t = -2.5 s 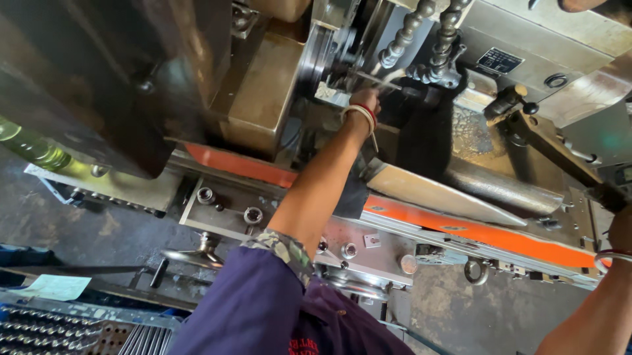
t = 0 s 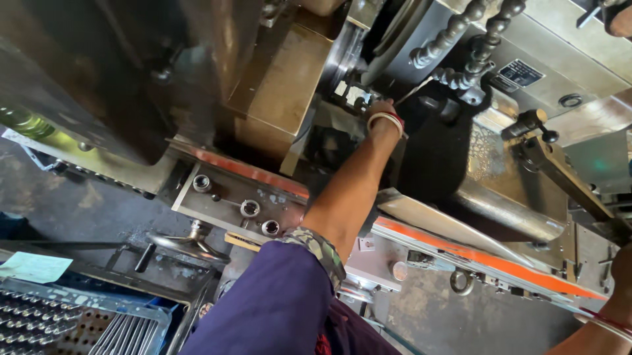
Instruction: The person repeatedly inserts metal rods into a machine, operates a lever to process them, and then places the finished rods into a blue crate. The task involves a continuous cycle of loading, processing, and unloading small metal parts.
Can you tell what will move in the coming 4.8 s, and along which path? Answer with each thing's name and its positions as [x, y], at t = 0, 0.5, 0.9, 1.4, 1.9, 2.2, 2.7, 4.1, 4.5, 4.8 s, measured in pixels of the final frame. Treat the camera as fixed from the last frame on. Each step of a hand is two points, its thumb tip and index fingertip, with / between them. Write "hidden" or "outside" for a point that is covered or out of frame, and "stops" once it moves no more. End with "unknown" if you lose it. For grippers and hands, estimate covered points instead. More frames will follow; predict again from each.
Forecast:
steel rod: hidden [389, 94] [399, 94] [282, 132] [120, 186] [87, 240] [72, 302] hidden hidden hidden
steel rod: hidden hidden hidden hidden hidden hidden hidden [71, 333] [80, 328] [88, 327]
metal drive dog clamp: [367, 99] [359, 88] [360, 88] [412, 85] [199, 179] [73, 235] [57, 305] [33, 342] [55, 332] [62, 318]
small hex key: hidden hidden hidden hidden hidden [105, 229] [63, 301] hidden hidden hidden
small ball-tipped control lever: [226, 201] [226, 201] [226, 201] [223, 205] [219, 209] [218, 214] stops
left hand: [382, 87]/[385, 92] [379, 66]/[376, 65] [374, 64]/[378, 63] [423, 111]/[428, 93] [93, 178]/[96, 171] [69, 221]/[86, 236] [69, 270]/[80, 282] [39, 332]/[41, 338] [42, 312]/[59, 312] [50, 303]/[66, 299]

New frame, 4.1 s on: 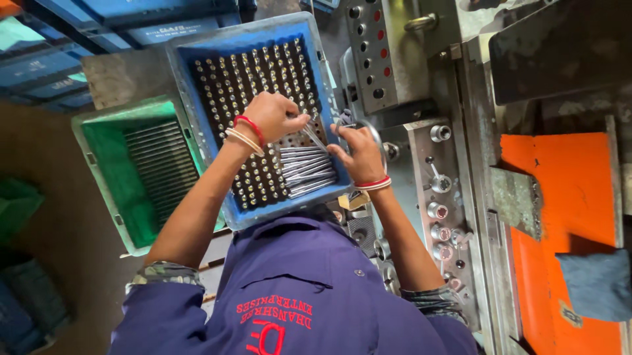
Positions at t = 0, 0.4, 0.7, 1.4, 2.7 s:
steel rod: [314, 137] [321, 140] [330, 147] [336, 153] [351, 172]
metal drive dog clamp: [299, 118] [303, 124] [323, 124] [345, 134] [369, 125]
small hex key: hidden hidden hidden [385, 143] [400, 161]
left hand: [308, 117]/[295, 118] [310, 105]/[313, 115] [327, 108]/[333, 116] [343, 141]/[332, 155] [350, 111]/[380, 125]
right hand: [331, 147]/[335, 132] [339, 157]/[344, 158] [331, 164]/[341, 161] [344, 173]/[348, 164] [375, 166]/[379, 158]

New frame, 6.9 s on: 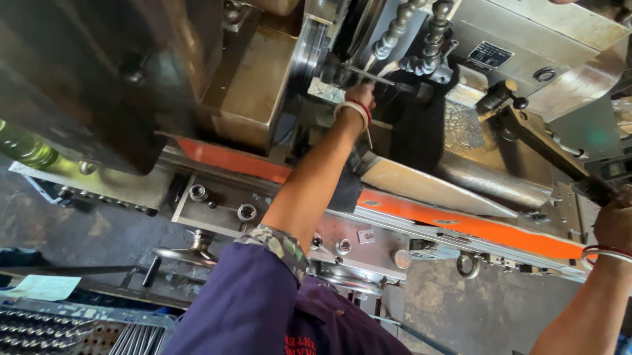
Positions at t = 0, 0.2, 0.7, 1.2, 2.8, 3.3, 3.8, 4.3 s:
steel rod: [370, 76] [370, 76] [370, 76] [370, 76] [364, 88] [365, 80] [282, 108] [136, 159]
steel rod: [368, 133] [382, 116] [378, 113] [374, 116] [352, 80] [373, 74] stops
metal drive dog clamp: [344, 65] [344, 65] [344, 65] [344, 65] [336, 81] [334, 82] [266, 108] [152, 152]
small hex key: hidden hidden hidden hidden hidden hidden [562, 268] [394, 283]
small ball-tipped control lever: [222, 207] [222, 207] [222, 207] [222, 207] [222, 207] [222, 207] [233, 214] [245, 221]
left hand: [380, 68]/[378, 82] [374, 56]/[378, 68] [367, 44]/[371, 59] [371, 51]/[371, 69] [351, 61]/[355, 66] [349, 57]/[346, 55] [359, 78]/[367, 72] [196, 143]/[189, 133]
right hand: [630, 187]/[615, 200] [630, 194]/[613, 206] [631, 200]/[617, 217] outside/[622, 216] unknown

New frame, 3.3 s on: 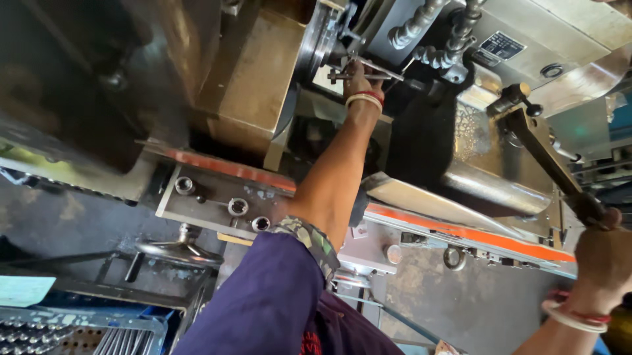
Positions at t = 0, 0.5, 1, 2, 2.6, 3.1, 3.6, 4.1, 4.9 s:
steel rod: [373, 77] [286, 112] [118, 180] outside outside hidden hidden hidden hidden
steel rod: hidden hidden hidden hidden hidden [131, 350] [64, 343] [70, 342] outside
metal drive dog clamp: [338, 76] [267, 108] [136, 166] [30, 347] [32, 353] outside outside outside outside
small hex key: hidden [556, 280] [395, 294] [60, 324] hidden hidden hidden hidden [54, 312]
small ball-tipped control lever: [210, 201] [224, 209] [237, 218] [215, 205] stops
left hand: [353, 46]/[350, 44] [363, 69]/[370, 63] [188, 148]/[178, 134] [54, 297]/[66, 312] [29, 327]/[32, 339] [66, 320]/[73, 315] [28, 347]/[39, 353] [34, 326]/[51, 321] [54, 328]/[79, 334]
right hand: [606, 215]/[605, 230] [558, 248]/[568, 242] [186, 228]/[183, 182] [56, 330]/[81, 316] [133, 332]/[131, 332] [155, 338]/[146, 335] [92, 334]/[81, 322] [78, 354]/[92, 345] outside

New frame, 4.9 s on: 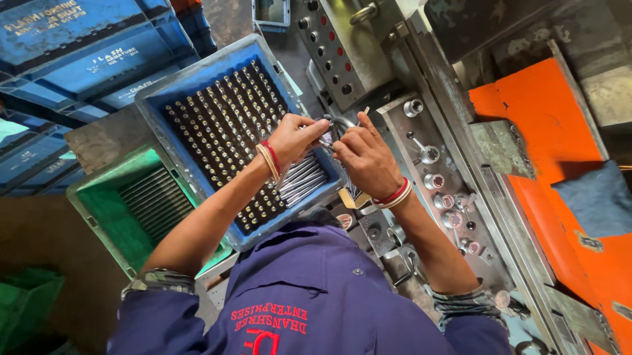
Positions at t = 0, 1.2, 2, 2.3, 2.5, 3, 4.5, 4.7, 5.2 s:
steel rod: [321, 141] [258, 160] [275, 188] [281, 185] [276, 183] [281, 177] [613, 181] [618, 182] [628, 186]
metal drive dog clamp: [322, 122] [258, 156] [268, 180] [271, 177] [267, 176] [273, 173] outside hidden hidden
small hex key: [365, 111] [410, 252] hidden hidden hidden [410, 273] hidden hidden hidden
left hand: [324, 122]/[322, 140] [269, 147]/[269, 147] [281, 173]/[278, 172] [286, 172]/[283, 172] [284, 172]/[280, 171] [287, 173]/[289, 172] outside outside outside
right hand: [335, 154]/[336, 145] [422, 248]/[418, 269] [450, 320]/[445, 340] [445, 327]/[440, 344] [443, 321]/[438, 338] [405, 274]/[406, 290] outside outside outside

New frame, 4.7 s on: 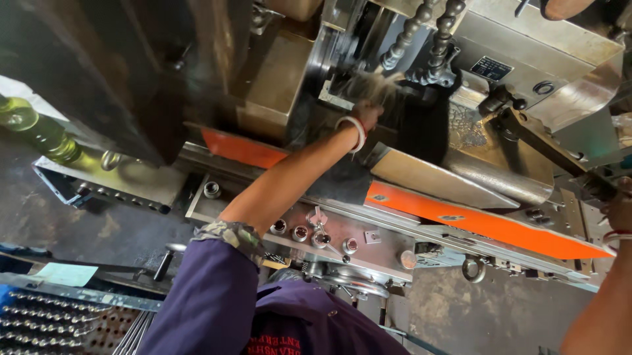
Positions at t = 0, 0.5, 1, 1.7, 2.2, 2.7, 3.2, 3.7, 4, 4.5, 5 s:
steel rod: hidden [384, 79] [384, 79] [384, 79] [384, 78] [380, 82] [376, 85] [382, 95] [308, 122] [129, 189] [120, 265]
steel rod: [361, 138] [378, 128] [385, 117] [382, 117] [382, 113] [382, 97] [381, 80] [377, 75] [377, 75] [377, 75] hidden
metal drive dog clamp: hidden hidden [360, 74] [360, 74] [360, 71] [354, 88] [350, 89] [357, 94] [380, 77] [253, 164] [132, 247]
small ball-tipped control lever: [238, 205] [238, 205] [238, 205] [238, 205] [238, 205] [238, 205] [238, 205] [238, 205] [236, 207] [234, 211] [202, 224]
left hand: [394, 96]/[392, 95] [390, 63]/[393, 77] [378, 57]/[384, 72] [379, 55]/[388, 71] [364, 54]/[367, 55] [358, 76]/[366, 85] [357, 65]/[358, 67] [368, 71]/[374, 72] [400, 85]/[403, 73] [130, 175]/[127, 174] [105, 234]/[119, 250]
right hand: [618, 180]/[610, 191] [620, 182]/[612, 202] [629, 190]/[617, 208] outside/[626, 215] [615, 200]/[614, 223] [617, 194]/[612, 210] [618, 199]/[614, 209] [609, 199]/[609, 196] [351, 234]/[351, 221] [220, 225]/[217, 198] [138, 234]/[147, 251]

